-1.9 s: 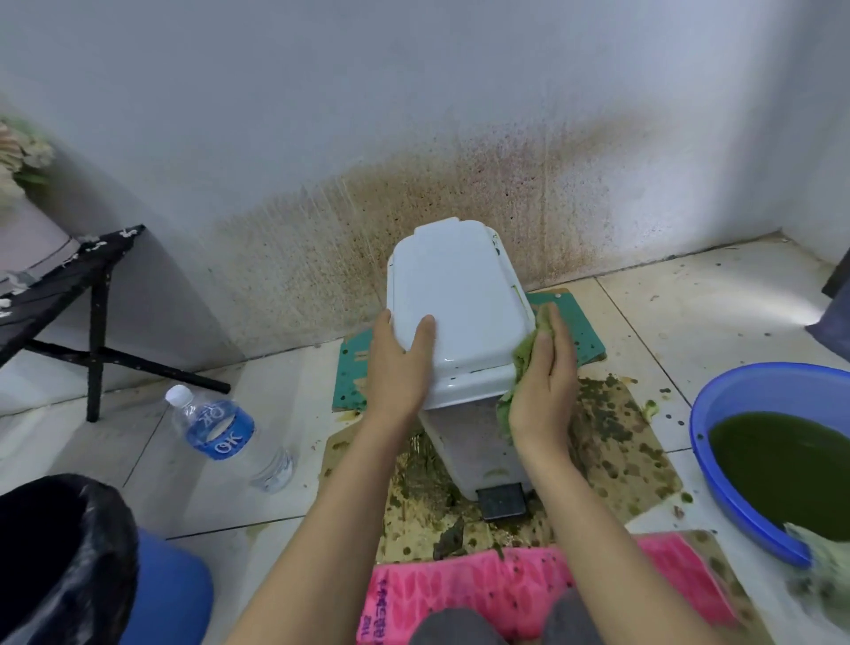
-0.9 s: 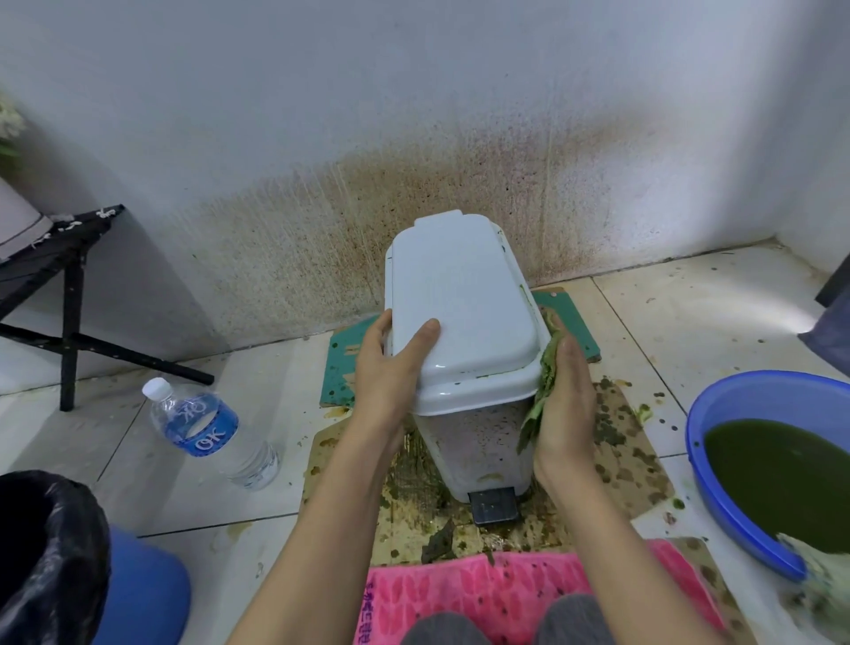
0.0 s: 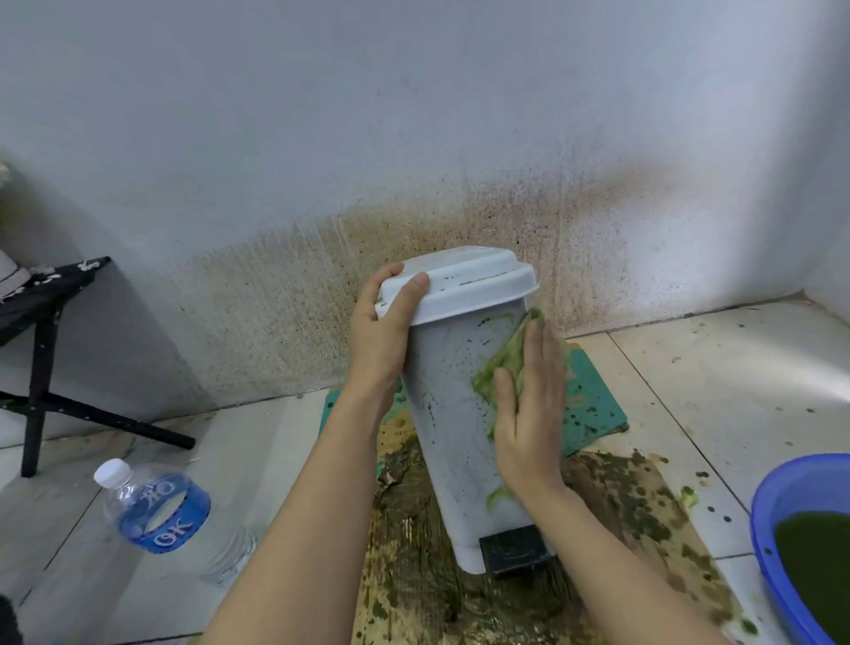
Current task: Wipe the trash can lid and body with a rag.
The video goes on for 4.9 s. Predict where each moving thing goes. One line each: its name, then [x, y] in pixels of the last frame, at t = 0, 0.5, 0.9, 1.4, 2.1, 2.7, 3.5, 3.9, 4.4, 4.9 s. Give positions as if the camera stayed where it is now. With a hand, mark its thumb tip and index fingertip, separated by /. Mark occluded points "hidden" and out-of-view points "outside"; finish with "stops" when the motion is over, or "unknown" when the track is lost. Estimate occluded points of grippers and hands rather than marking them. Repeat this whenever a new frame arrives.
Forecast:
white pedal trash can: [465, 392] [449, 400] [429, 399] [438, 395] [450, 360] [459, 363] [470, 400] [473, 396] [472, 396] [461, 404]
green rag: [506, 364] [476, 377] [478, 361] [483, 389] [476, 392] [464, 412] [555, 502] [618, 555] [546, 517] [503, 557]
left hand: [420, 274]/[412, 264] [410, 280]/[409, 273] [411, 288]/[409, 277] [409, 284]/[411, 275] [391, 278]/[399, 272] [401, 285]/[405, 279] [410, 301]/[413, 286] [405, 300]/[407, 287] [413, 305]/[414, 292] [403, 335]/[400, 309]
right hand: [502, 367]/[534, 321] [461, 392]/[493, 327] [454, 380]/[472, 341] [477, 416]/[468, 373] [465, 427]/[443, 389] [450, 462]/[403, 436] [570, 546]/[554, 492] [632, 566]/[622, 513] [587, 635]/[533, 556] [518, 610]/[487, 561]

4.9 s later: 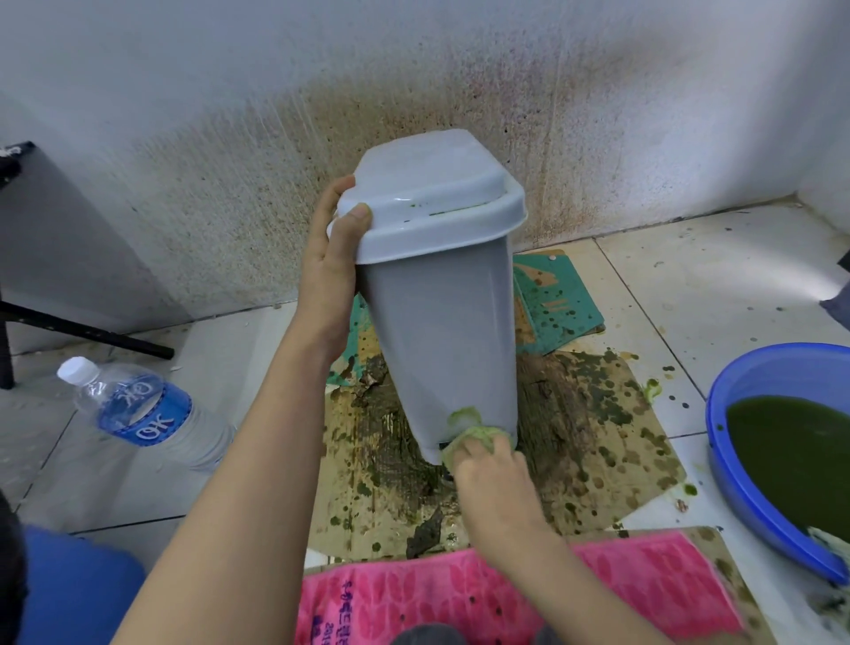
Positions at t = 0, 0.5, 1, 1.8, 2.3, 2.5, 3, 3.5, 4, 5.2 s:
white pedal trash can: [436, 290] [443, 308] [449, 341] [448, 322] [438, 343] [431, 347] [448, 343] [410, 317] [423, 336] [309, 335]
green rag: [475, 439] [531, 490] [593, 448] [526, 208] [599, 325] [564, 352] [586, 306] [556, 345] [565, 352] [378, 329]
left hand: [369, 210]/[368, 186] [379, 267]/[370, 226] [388, 337]/[375, 278] [389, 257]/[389, 278] [383, 245]/[401, 258] [372, 257]/[387, 277] [314, 357]/[332, 340] [257, 257]/[281, 260] [327, 229]/[292, 191] [259, 171]/[252, 177]
right hand: [488, 481]/[461, 443] [545, 462]/[507, 425] [633, 396]/[582, 389] [480, 202]/[481, 222] [571, 303]/[611, 316] [601, 309]/[570, 326] [595, 167]/[532, 211] [622, 224]/[566, 252] [623, 268]/[555, 288] [376, 339]/[373, 299]

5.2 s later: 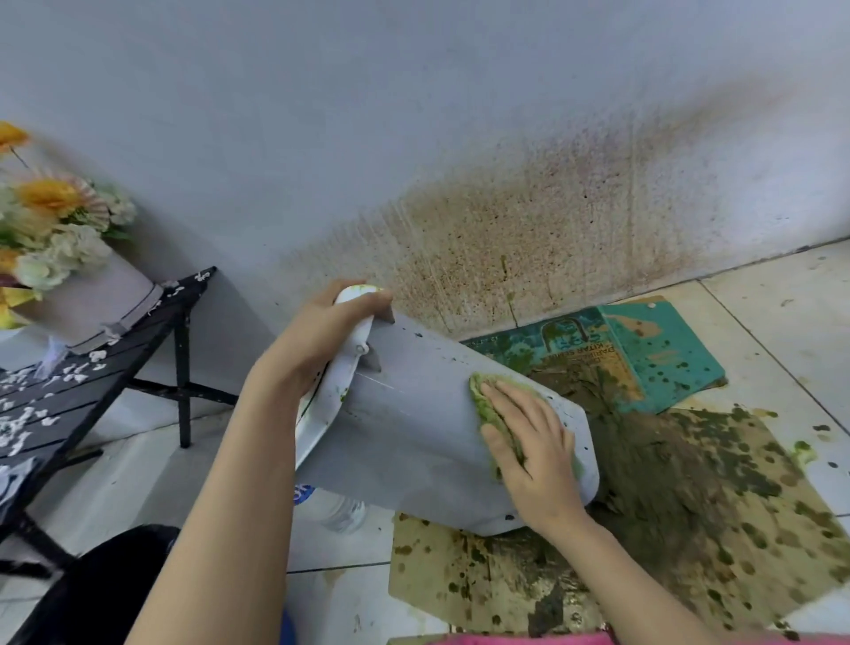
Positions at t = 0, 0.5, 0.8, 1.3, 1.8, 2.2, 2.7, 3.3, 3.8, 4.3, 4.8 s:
white pedal trash can: [432, 419] [419, 424] [418, 423] [474, 395] [455, 425] [462, 426] [475, 424] [516, 432] [549, 447] [511, 427] [525, 438]
green rag: [489, 410] [449, 371] [464, 388] [454, 400] [550, 430] [507, 390] [590, 473] [576, 408] [586, 437] [677, 488] [672, 434]
left hand: [391, 294]/[381, 293] [391, 290]/[383, 282] [396, 287]/[388, 286] [440, 281]/[425, 289] [412, 288]/[406, 296] [414, 293]/[409, 287] [424, 294]/[421, 290] [482, 296]/[470, 283] [618, 298]/[571, 284] [751, 293]/[652, 288] [399, 369]/[382, 403]
right hand: [489, 421]/[481, 381] [449, 378]/[443, 340] [440, 415]/[438, 370] [429, 425]/[427, 378] [580, 420]/[573, 400] [509, 382]/[508, 357] [558, 459]/[560, 428] [591, 401]/[578, 394] [608, 394]/[605, 363] [721, 447]/[697, 427] [713, 376]/[673, 373]

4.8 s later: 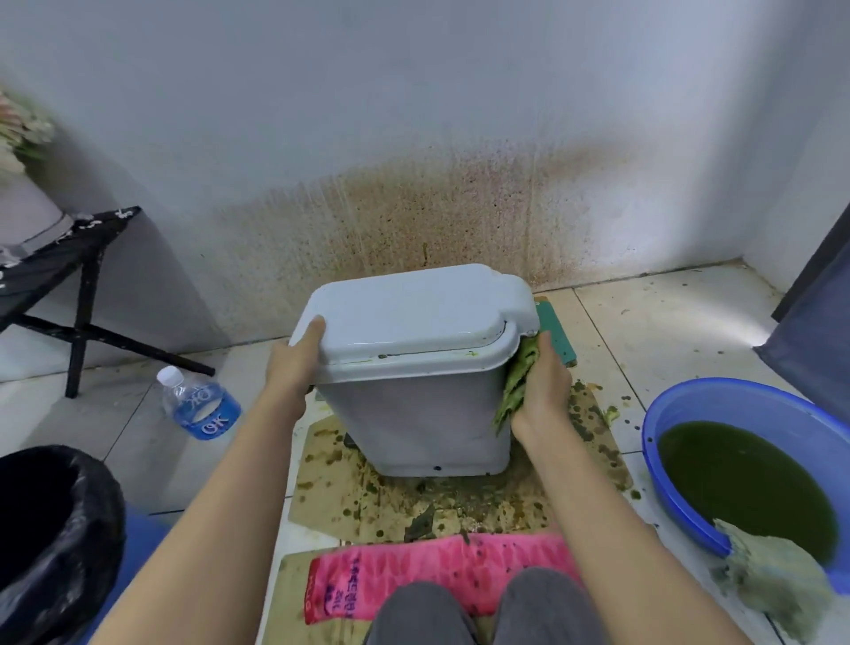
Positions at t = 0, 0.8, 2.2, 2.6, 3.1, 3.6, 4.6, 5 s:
white pedal trash can: [414, 370] [410, 393] [417, 355] [422, 366] [406, 358] [404, 357] [417, 376] [432, 368]
green rag: [518, 379] [393, 334] [405, 362] [343, 367] [461, 322] [463, 299] [360, 300] [354, 329]
left hand: [323, 312]/[304, 346] [266, 307]/[253, 306] [437, 386]/[455, 337] [359, 389]/[356, 343] [489, 330]/[488, 294] [493, 280]/[467, 266] [358, 269]/[353, 272] [342, 323]/[324, 304]
right hand: [541, 333]/[521, 334] [471, 238]/[455, 235] [492, 298]/[478, 282] [498, 298]/[481, 282] [554, 276]/[565, 250] [529, 280]/[526, 267] [534, 279]/[526, 269] [530, 278]/[517, 283]

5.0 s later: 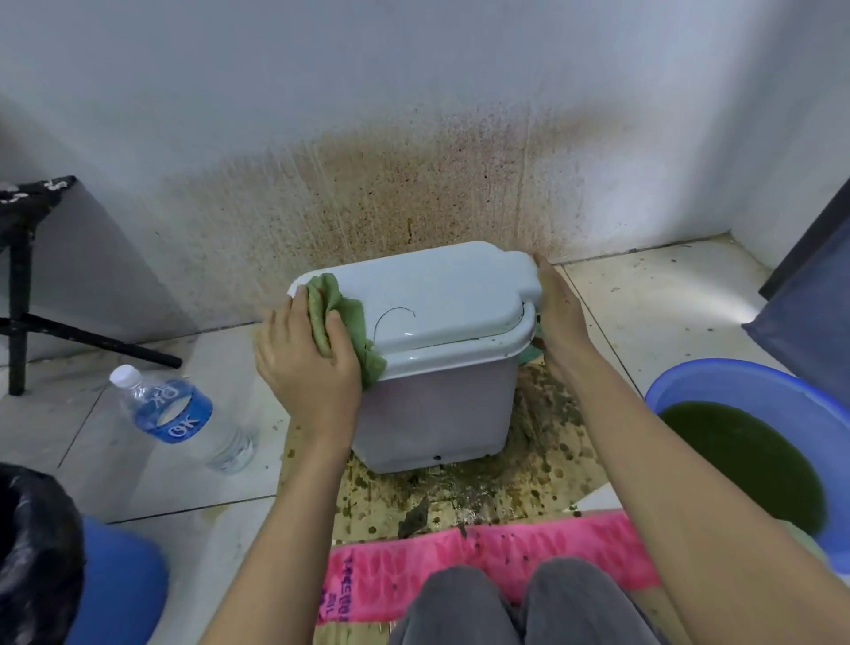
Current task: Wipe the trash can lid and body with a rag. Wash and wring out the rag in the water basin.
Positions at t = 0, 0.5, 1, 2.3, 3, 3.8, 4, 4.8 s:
white pedal trash can: [422, 356] [396, 355] [403, 379] stops
green rag: [341, 326] [454, 327] [480, 315] [724, 442] [734, 467] [782, 425] [782, 397] [827, 369]
left hand: [326, 317]/[304, 294] [480, 336]/[473, 297] [474, 287]/[463, 258] [708, 448]/[703, 412] [741, 443]/[713, 429] [794, 381]/[791, 378] [795, 344]/[797, 349] [827, 352]/[837, 355]
right hand: [536, 263]/[520, 267] [535, 260]/[521, 265] [564, 312]/[549, 310] [723, 456]/[735, 420] [737, 460]/[734, 470] [778, 434]/[791, 417] [812, 428]/[815, 425] outside

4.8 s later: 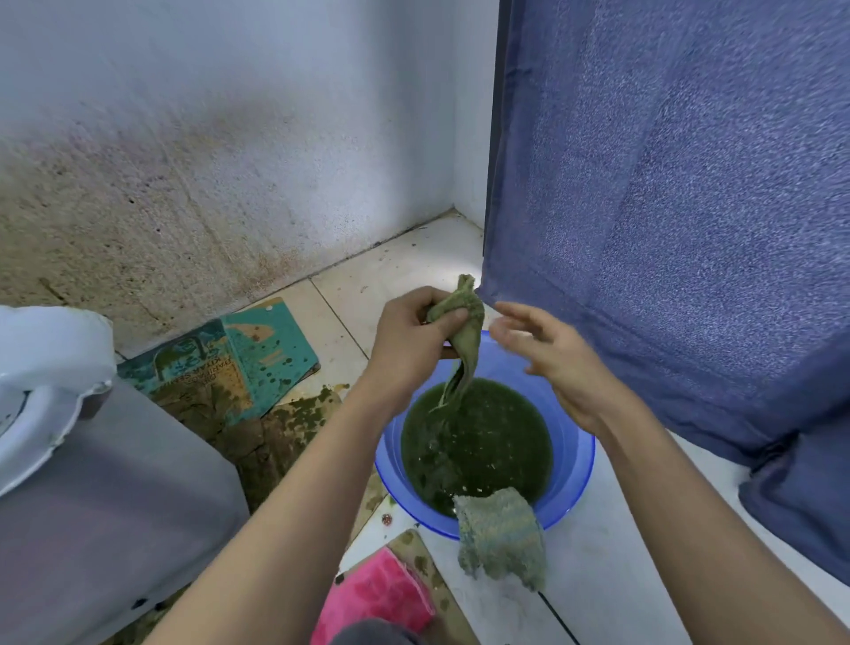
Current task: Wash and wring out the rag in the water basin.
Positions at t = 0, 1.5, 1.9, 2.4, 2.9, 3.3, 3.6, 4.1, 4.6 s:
green rag: [461, 335] [461, 425] [486, 421] [481, 441] [475, 413] [471, 426] [471, 423] [464, 434] [466, 388]
left hand: [457, 317]/[462, 318] [454, 451]/[456, 438] [453, 407]/[469, 367] [451, 412]/[473, 395] [467, 419]/[472, 408] [462, 438]/[475, 431] [462, 440]/[467, 434] [443, 429]/[451, 412] [465, 387]/[435, 387]
right hand: [487, 325]/[489, 311] [469, 436]/[468, 420] [445, 435]/[453, 429] [454, 456]/[463, 449] [477, 422]/[478, 418] [482, 430]/[481, 422] [485, 415]/[485, 419] [452, 467]/[460, 427] [471, 385]/[468, 388]

